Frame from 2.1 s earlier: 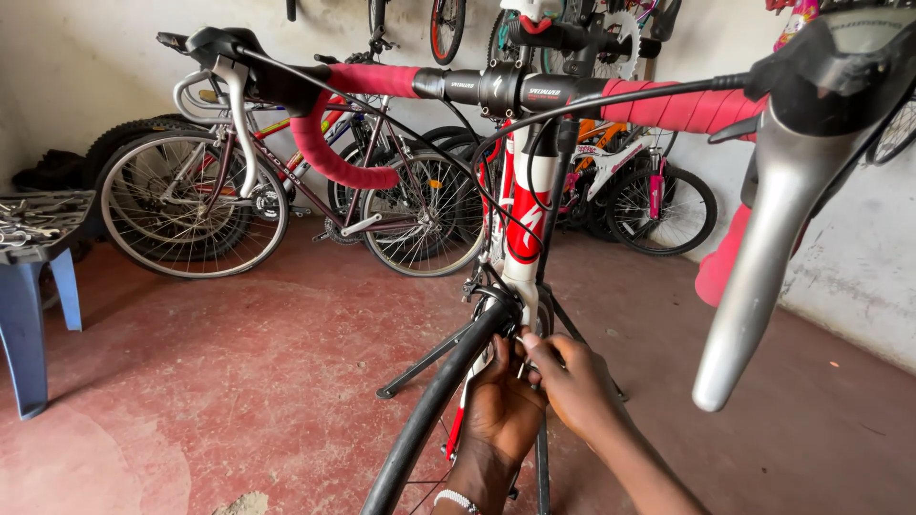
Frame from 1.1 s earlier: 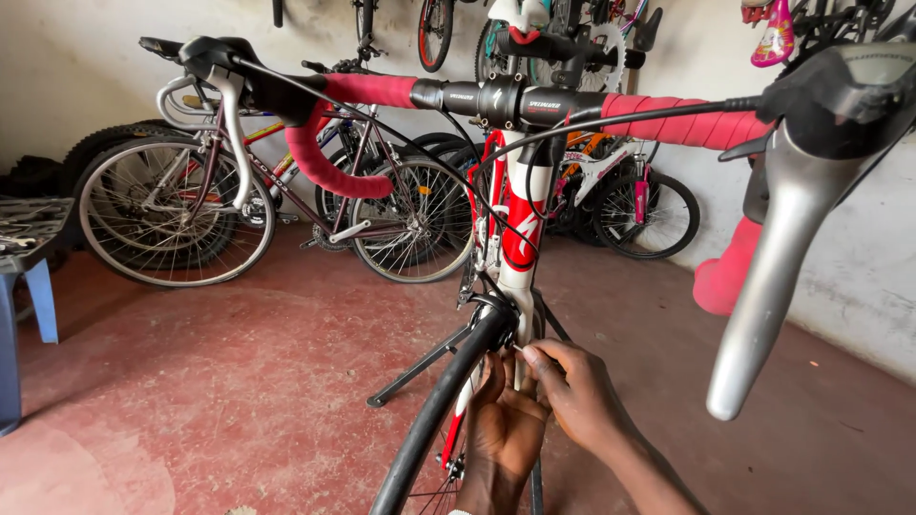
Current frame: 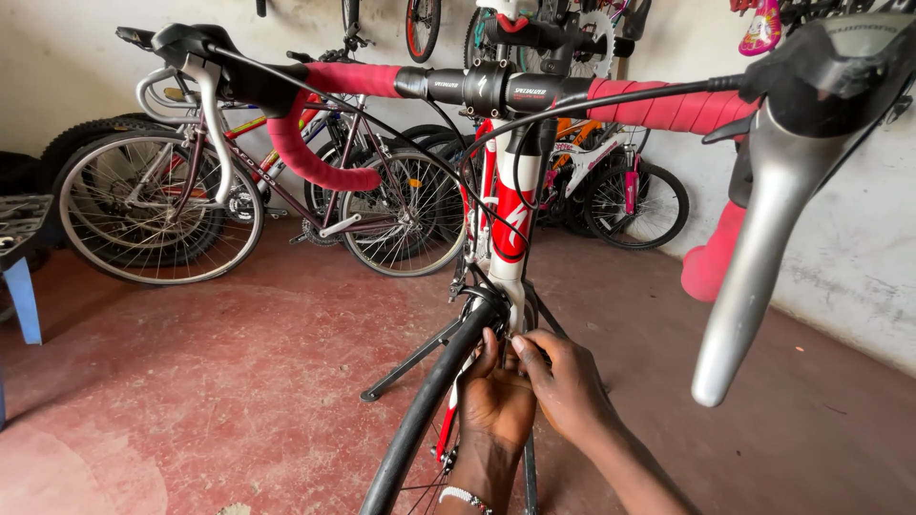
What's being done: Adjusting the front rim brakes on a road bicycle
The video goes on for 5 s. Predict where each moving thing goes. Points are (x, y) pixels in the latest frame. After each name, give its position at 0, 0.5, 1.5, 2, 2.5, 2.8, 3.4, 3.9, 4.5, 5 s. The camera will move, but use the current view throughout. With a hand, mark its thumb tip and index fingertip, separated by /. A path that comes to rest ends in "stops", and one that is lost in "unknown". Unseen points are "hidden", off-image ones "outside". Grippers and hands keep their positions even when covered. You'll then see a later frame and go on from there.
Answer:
folding hex key multi-tool: (515, 348) (515, 346) (512, 345) (517, 344) (521, 353) (528, 358) (533, 353) (534, 349) (530, 348) (523, 344)
right hand: (518, 342)/(516, 357) (519, 341)/(514, 356) (515, 342)/(516, 351) (518, 347)/(528, 349) (517, 336)/(523, 359) (519, 328)/(520, 355) (513, 364)/(529, 348) (528, 329)/(530, 347) (520, 332)/(526, 347) (529, 355)/(534, 364)

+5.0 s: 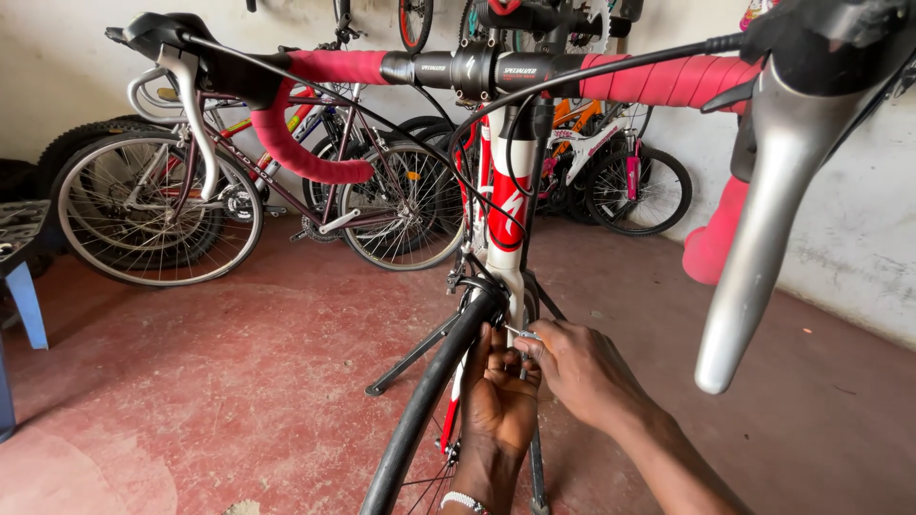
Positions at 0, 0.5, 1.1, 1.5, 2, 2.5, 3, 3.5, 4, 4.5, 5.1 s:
red and white road bicycle: (502, 265) (505, 263) (492, 254) (506, 258) (539, 250) (573, 252) (560, 256) (550, 256) (534, 255) (549, 250) (530, 256)
folding hex key multi-tool: (525, 335) (521, 339) (555, 350) (535, 373) (569, 378) (604, 382) (638, 387) (620, 385) (623, 441) (635, 468) (574, 454)
left hand: (487, 329)/(494, 325) (488, 329)/(497, 326) (456, 301)/(439, 308) (468, 357)/(473, 384) (304, 172)/(237, 124) (382, 173)/(340, 102) (385, 194)/(350, 82) (403, 216)/(392, 166) (372, 201)/(355, 154) (271, 121)/(314, 148) (269, 156)/(310, 123)
right hand: (531, 346)/(537, 355) (517, 334)/(541, 372) (549, 353)/(559, 354) (510, 354)/(490, 364) (525, 482)/(484, 476) (598, 495)/(592, 488) (603, 371)/(563, 363) (584, 346)/(551, 371) (576, 406)/(549, 425) (601, 477)/(593, 465) (531, 411)/(503, 421)

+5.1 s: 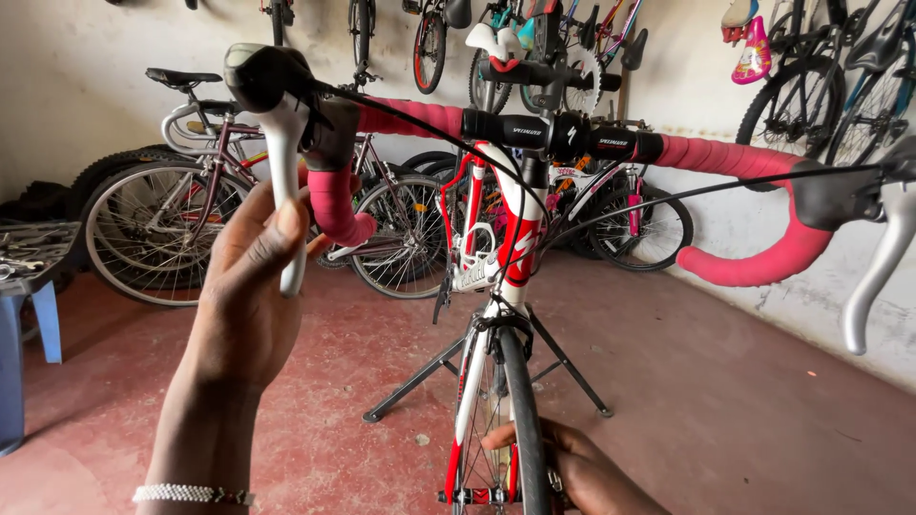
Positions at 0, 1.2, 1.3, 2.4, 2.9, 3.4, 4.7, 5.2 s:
red and white road bicycle: (511, 296) (503, 296) (504, 295) (503, 296) (485, 300) (471, 293) stops
folding hex key multi-tool: (554, 482) (555, 498) (555, 499) hidden hidden (529, 415) (517, 407) (520, 395)
left hand: (295, 217)/(328, 186) (325, 223)/(327, 220) (322, 217)/(324, 204) (304, 238)/(338, 244) (482, 345)/(447, 316) (445, 342)/(430, 317) (509, 391)/(507, 372) (513, 387)/(515, 389)

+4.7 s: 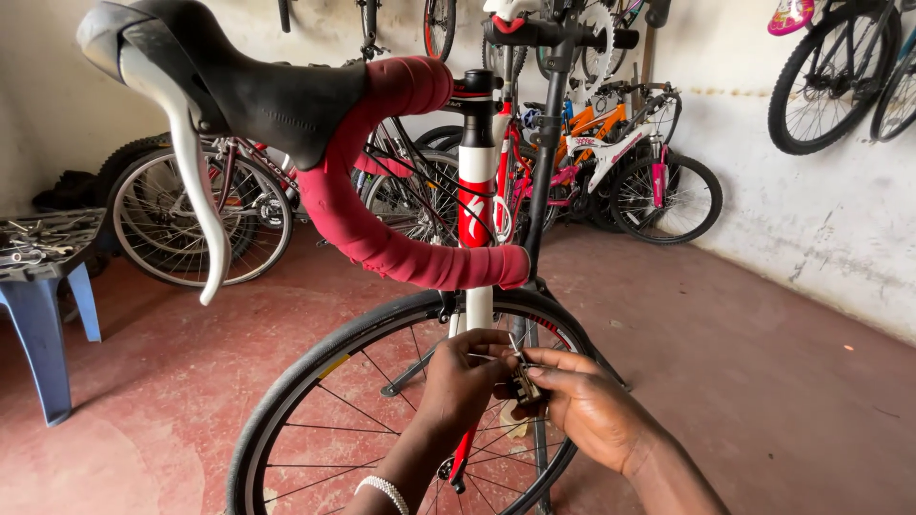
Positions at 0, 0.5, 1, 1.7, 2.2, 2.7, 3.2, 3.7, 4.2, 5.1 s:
folding hex key multi-tool: (524, 376) (527, 365) (534, 366) (532, 362) (547, 328) (517, 278) (510, 264) (504, 260) hidden hidden
left hand: (516, 361)/(515, 342) (521, 357)/(523, 359) (528, 383)/(526, 354) (507, 348)/(502, 340) (447, 314)/(443, 294) (472, 302)/(446, 273) (464, 298)/(433, 272) (466, 305)/(443, 281) (460, 297)/(438, 279) (452, 307)/(437, 292)
right hand: (529, 374)/(514, 353) (527, 350)/(515, 349) (535, 353)/(545, 326) (542, 352)/(539, 350) (524, 324)/(522, 322) (497, 277)/(490, 275) (494, 271)/(488, 268) (492, 273)/(495, 260) (487, 258)/(497, 263) (504, 280)/(496, 295)

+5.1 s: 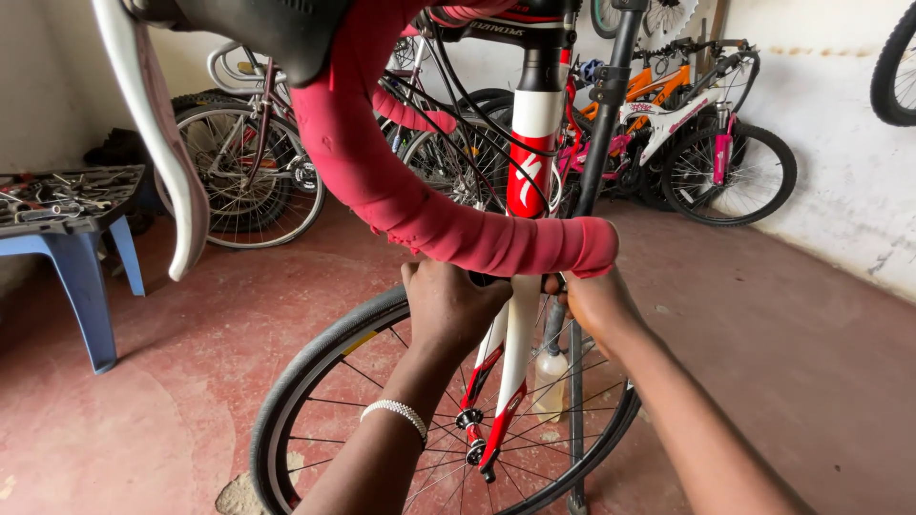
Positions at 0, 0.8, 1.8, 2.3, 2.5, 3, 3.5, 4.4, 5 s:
left hand: (498, 287)/(481, 269) (500, 300)/(471, 272) (502, 288)/(485, 295) (500, 289)/(483, 287) (500, 289)/(483, 284) (504, 289)/(488, 275) (514, 295)/(489, 278) (508, 294)/(483, 286) (510, 294)/(458, 294)
right hand: (556, 257)/(545, 274) (558, 262)/(552, 262) (571, 263)/(565, 255) (565, 266)/(562, 255) (562, 267)/(559, 255) (547, 264)/(545, 253) (565, 257)/(560, 263) (599, 251)/(600, 262) (649, 264)/(647, 266)

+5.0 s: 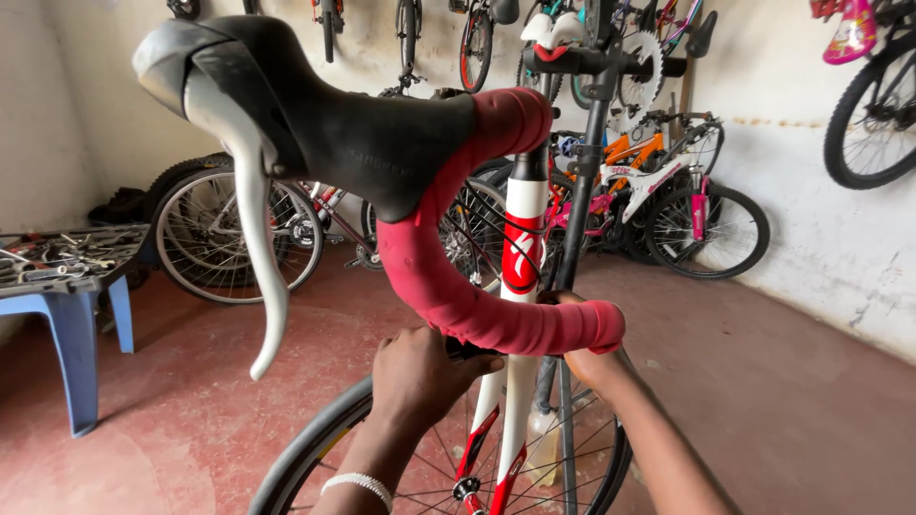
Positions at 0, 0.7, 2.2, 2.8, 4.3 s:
red and white road bicycle: (520, 300) (555, 326) (576, 360) (563, 359) (571, 369)
folding hex key multi-tool: hidden (603, 398) outside (605, 461) hidden
left hand: (498, 362)/(449, 361) (407, 485)/(399, 454) (330, 272)/(318, 193) (279, 251)/(324, 200) (221, 246)/(263, 141)
right hand: (630, 329)/(628, 331) (593, 394)/(596, 383) outside (588, 422)/(579, 416) unknown

